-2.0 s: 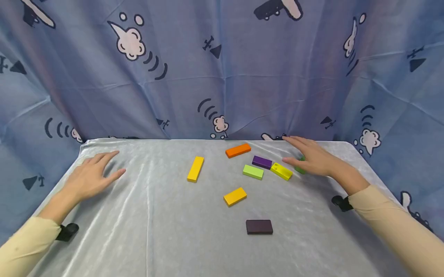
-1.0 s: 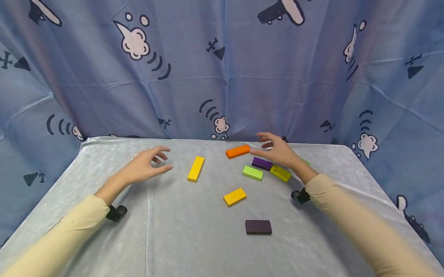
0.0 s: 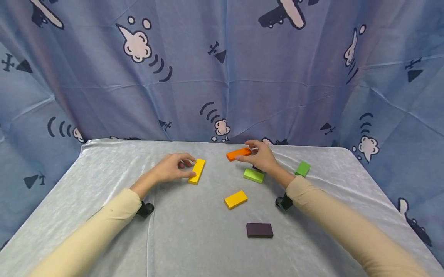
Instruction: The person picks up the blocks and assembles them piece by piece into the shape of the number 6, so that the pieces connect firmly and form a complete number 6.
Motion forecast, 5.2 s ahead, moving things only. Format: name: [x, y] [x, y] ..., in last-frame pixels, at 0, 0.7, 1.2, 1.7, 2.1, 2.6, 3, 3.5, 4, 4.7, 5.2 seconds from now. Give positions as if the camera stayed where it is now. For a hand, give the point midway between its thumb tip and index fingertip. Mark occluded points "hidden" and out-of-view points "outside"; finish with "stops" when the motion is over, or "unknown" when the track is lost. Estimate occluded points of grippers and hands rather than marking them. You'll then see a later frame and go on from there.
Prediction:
orange block: [239, 153] [239, 153] [239, 154] [238, 153] [235, 154] [228, 153] [223, 152] [219, 152] [216, 152] stops
right hand: [249, 150] [248, 150] [249, 152] [250, 152] [247, 152] [240, 152] [235, 151] [231, 151] [228, 150] stops

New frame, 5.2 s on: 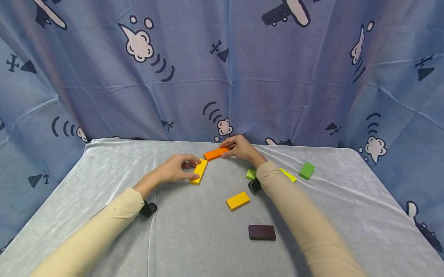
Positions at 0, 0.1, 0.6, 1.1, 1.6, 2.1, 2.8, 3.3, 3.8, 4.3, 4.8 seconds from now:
right hand: [229, 151] [229, 151] [229, 151] [229, 151] [234, 147] [245, 146] [252, 150] [257, 153] [265, 160] [271, 169] [272, 174]

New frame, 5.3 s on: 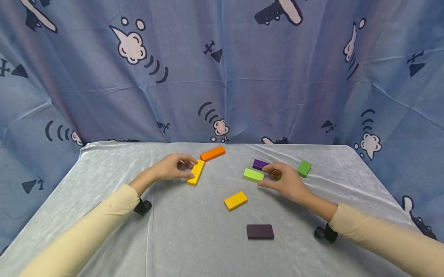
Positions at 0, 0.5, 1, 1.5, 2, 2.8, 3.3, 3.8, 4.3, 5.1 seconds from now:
light green block: [254, 175] [254, 175] [253, 175] [254, 176] [253, 175] [245, 179] [231, 182] [220, 184] [213, 185] [209, 187]
right hand: [268, 177] [263, 179] [264, 178] [265, 178] [265, 177] [257, 180] [242, 183] [232, 184] [225, 185] [221, 186]

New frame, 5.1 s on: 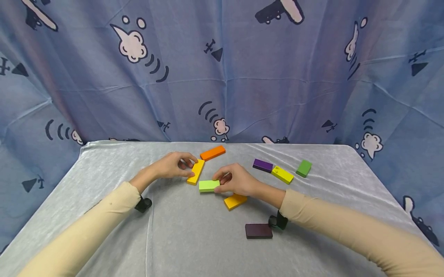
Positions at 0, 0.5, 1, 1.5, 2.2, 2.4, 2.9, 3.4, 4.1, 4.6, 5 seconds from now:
right hand: [221, 185] [219, 188] [219, 188] [218, 187] [218, 187] [218, 187] [227, 182] [240, 185] [248, 194] [247, 198] [247, 198]

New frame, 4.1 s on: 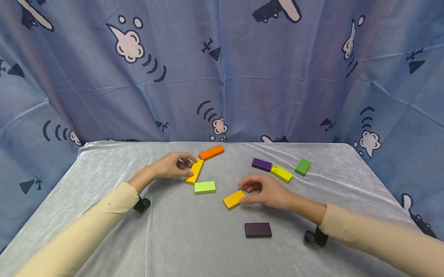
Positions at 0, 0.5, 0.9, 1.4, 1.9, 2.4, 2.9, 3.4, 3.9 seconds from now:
short amber yellow block: [234, 199] [234, 199] [234, 200] [234, 199] [235, 197] [235, 192] [233, 188] [230, 188] [229, 187]

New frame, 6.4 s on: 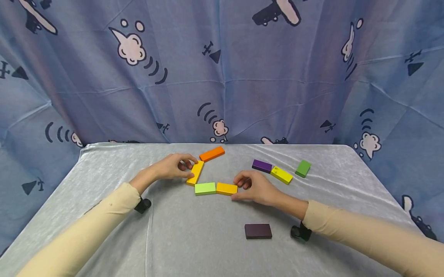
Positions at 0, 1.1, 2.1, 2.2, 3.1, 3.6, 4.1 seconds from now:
right hand: [240, 191] [257, 192] [268, 203] [268, 204] [268, 221] [267, 228] [268, 229]

